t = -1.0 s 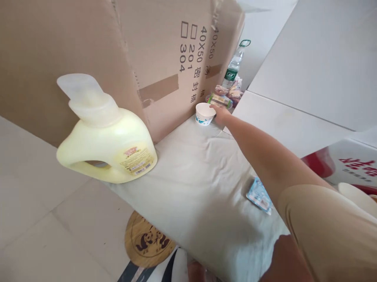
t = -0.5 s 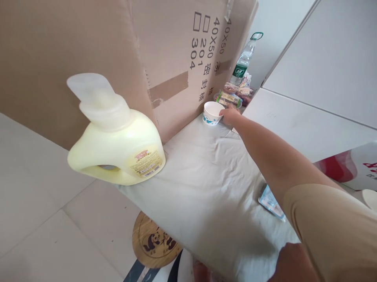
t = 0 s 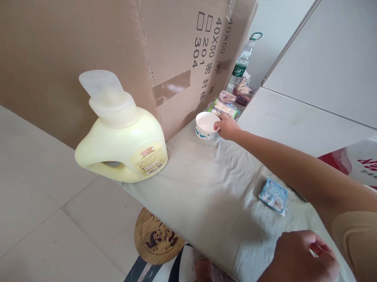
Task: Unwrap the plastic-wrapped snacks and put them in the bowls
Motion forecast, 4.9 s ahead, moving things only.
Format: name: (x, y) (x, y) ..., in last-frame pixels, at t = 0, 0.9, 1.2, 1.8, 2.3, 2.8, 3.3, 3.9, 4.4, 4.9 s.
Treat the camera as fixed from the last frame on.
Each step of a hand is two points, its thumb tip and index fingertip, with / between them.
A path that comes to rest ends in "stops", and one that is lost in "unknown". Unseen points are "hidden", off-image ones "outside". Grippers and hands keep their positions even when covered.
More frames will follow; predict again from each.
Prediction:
white paper cup with blue pattern: (207, 126) (204, 137) stops
plastic-wrapped snack packet: (274, 195) (274, 195) (280, 188) (336, 252) (359, 256) (348, 264) outside (373, 280) outside outside
left hand: (341, 266)/(346, 266) (348, 248)/(350, 249) (298, 206)/(291, 188) (371, 272)/(341, 246) outside/(359, 245) (361, 271)/(343, 242) outside/(371, 259) (340, 258)/(346, 261) outside outside
right hand: (219, 130)/(214, 130) outside outside outside outside outside outside outside outside outside

